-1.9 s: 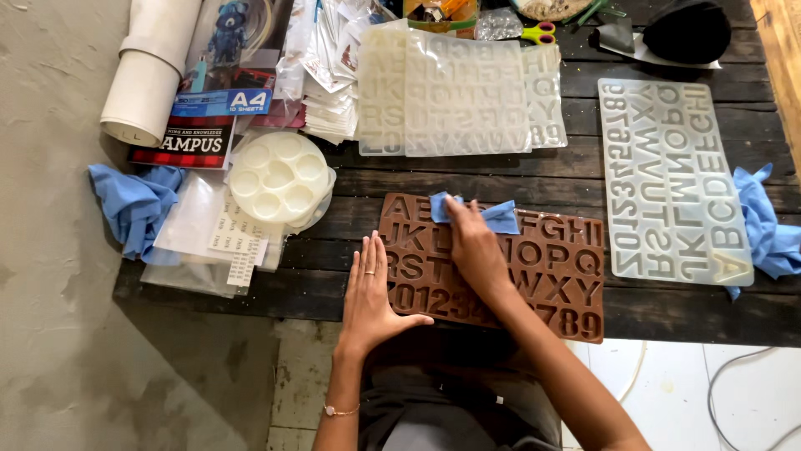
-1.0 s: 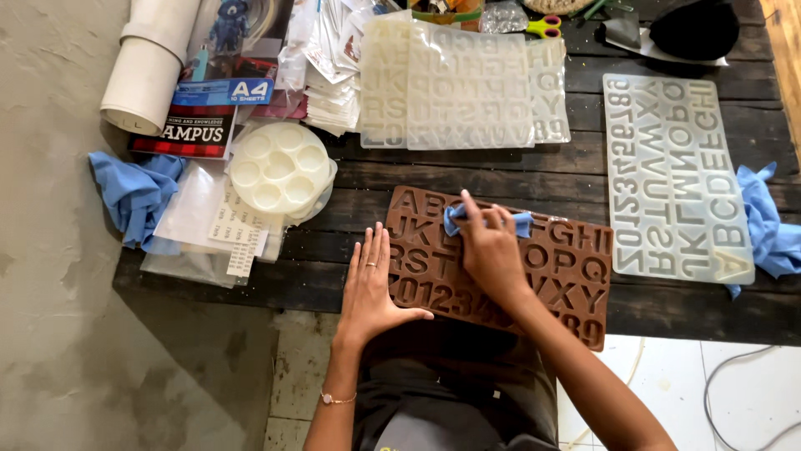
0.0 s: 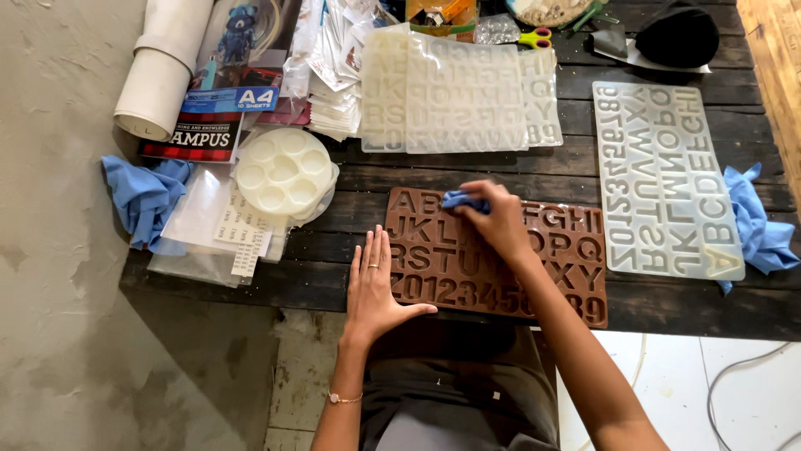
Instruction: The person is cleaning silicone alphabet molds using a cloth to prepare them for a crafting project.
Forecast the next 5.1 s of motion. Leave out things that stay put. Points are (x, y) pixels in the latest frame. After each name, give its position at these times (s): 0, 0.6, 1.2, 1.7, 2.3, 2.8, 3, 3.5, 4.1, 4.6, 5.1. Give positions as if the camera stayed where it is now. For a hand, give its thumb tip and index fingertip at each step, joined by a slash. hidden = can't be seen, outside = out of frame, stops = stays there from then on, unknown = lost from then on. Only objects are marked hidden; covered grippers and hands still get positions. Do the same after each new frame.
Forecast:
small blue cloth: (463, 200) (460, 200) (492, 185) (482, 227) (486, 314) (454, 303) (467, 288) (476, 254) (428, 209) (432, 222) (445, 214)
left hand: (437, 317)/(386, 234) (437, 317)/(387, 232) (437, 316)/(386, 233) (438, 317)/(387, 232) (480, 313)/(483, 300) (429, 288)/(433, 275) (410, 276)/(416, 255) (468, 286)/(474, 248) (408, 212)/(404, 182) stops
right hand: (457, 212)/(459, 191) (459, 209)/(457, 194) (490, 191)/(482, 186) (477, 244)/(464, 243) (477, 317)/(476, 299) (482, 330)/(477, 334) (520, 285)/(515, 284) (475, 252)/(477, 244) (440, 214)/(425, 196) (443, 234)/(427, 220) (463, 218)/(446, 206)

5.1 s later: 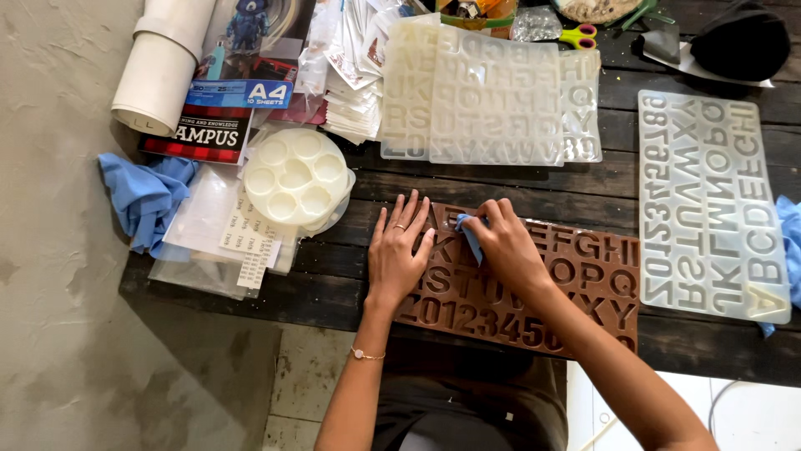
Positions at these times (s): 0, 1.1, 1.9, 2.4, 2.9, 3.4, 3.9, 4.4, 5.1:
small blue cloth: (469, 233) (450, 225) (451, 216) (458, 228) (462, 235) (428, 213) (455, 224) (426, 232) (432, 284)
left hand: (432, 233)/(429, 200) (434, 233)/(431, 199) (434, 233)/(431, 199) (433, 234)/(430, 200) (432, 231)/(429, 199) (414, 215)/(401, 222) stops
right hand: (489, 238)/(472, 224) (458, 237)/(441, 220) (468, 227)/(454, 222) (483, 239)/(468, 233) (479, 256)/(471, 238) (443, 227)/(431, 221) (463, 232)/(457, 222) (435, 245)/(434, 240) (451, 301)/(442, 298)

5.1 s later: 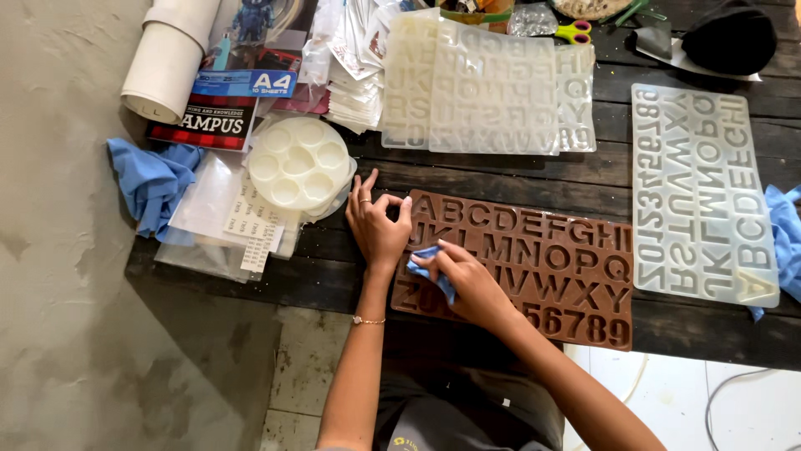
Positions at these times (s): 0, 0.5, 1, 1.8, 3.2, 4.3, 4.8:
small blue cloth: (432, 267) (464, 316) (527, 347) (436, 239) (444, 247) (465, 239) (467, 261)
right hand: (450, 284)/(441, 279) (478, 334)/(474, 336) (545, 362)/(531, 364) (443, 256)/(431, 246) (454, 258)/(452, 254) (478, 250)/(469, 246) (478, 271)/(468, 265)

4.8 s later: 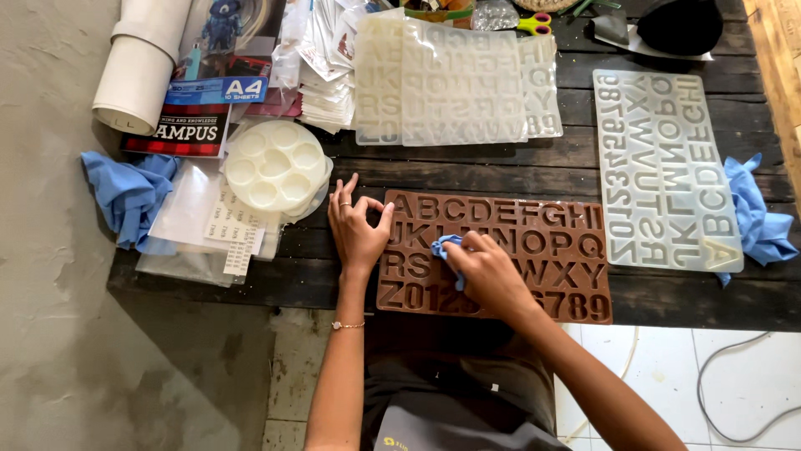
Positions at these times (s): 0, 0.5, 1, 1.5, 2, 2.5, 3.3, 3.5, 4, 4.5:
brown silicone alphabet mold: (494, 256) (496, 255) (493, 261) (490, 272) (489, 275) (487, 275) (481, 247) (486, 245) (484, 247) (481, 257)
small blue cloth: (447, 251) (495, 222) (469, 254) (478, 239) (491, 269) (558, 288) (614, 247) (528, 222) (489, 233) (491, 248)
right hand: (457, 260)/(448, 254) (509, 243)/(503, 236) (480, 268)/(465, 250) (489, 252)/(489, 247) (510, 276)/(510, 276) (549, 287)/(550, 289) (583, 249)/(612, 241) (523, 229)/(531, 218) (500, 248)/(488, 235) (494, 258)/(488, 260)

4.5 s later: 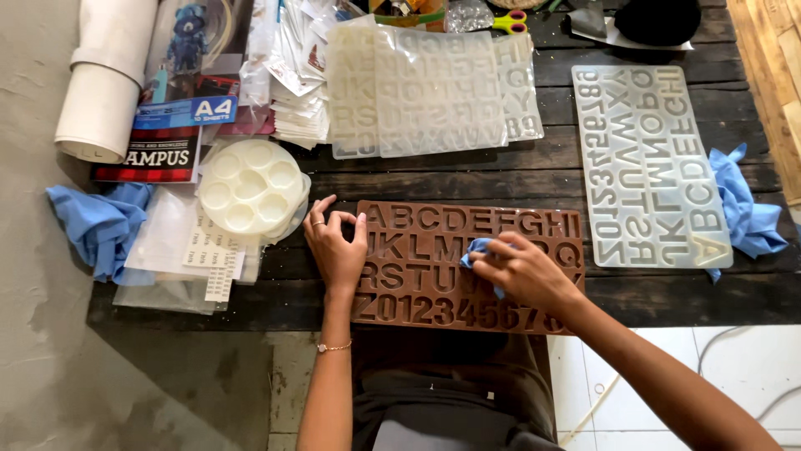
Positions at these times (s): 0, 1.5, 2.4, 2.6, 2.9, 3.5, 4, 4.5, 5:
small blue cloth: (479, 257) (526, 242) (567, 237) (538, 242) (541, 251) (549, 232) (548, 239) (548, 242) (619, 251)
right hand: (483, 267)/(478, 269) (527, 252)/(515, 234) (570, 238)/(571, 227) (531, 255)/(520, 239) (538, 262)/(530, 254) (541, 248)/(532, 240) (544, 253)/(539, 251) (540, 255)/(532, 252) (613, 233)/(630, 241)

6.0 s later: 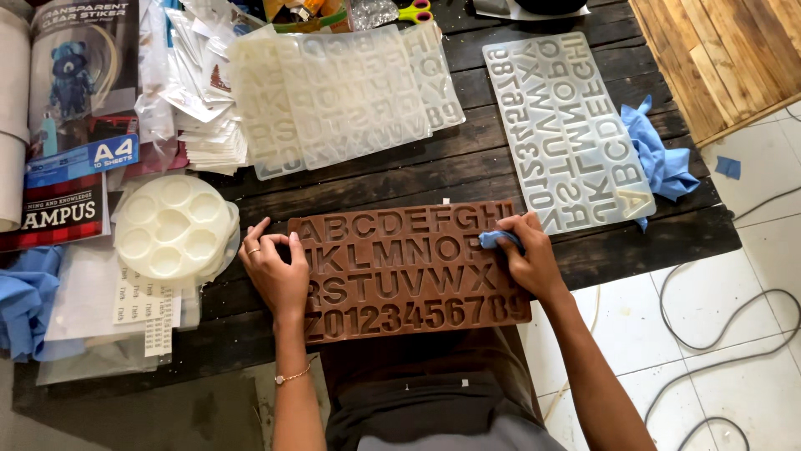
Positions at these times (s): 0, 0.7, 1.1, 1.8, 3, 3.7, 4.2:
small blue cloth: (497, 239) (510, 239) (502, 239) (529, 235) (530, 239) (522, 235) (525, 234)
right hand: (499, 237)/(498, 231) (509, 248)/(509, 232) (504, 250)/(505, 234) (510, 247)/(513, 240) stops

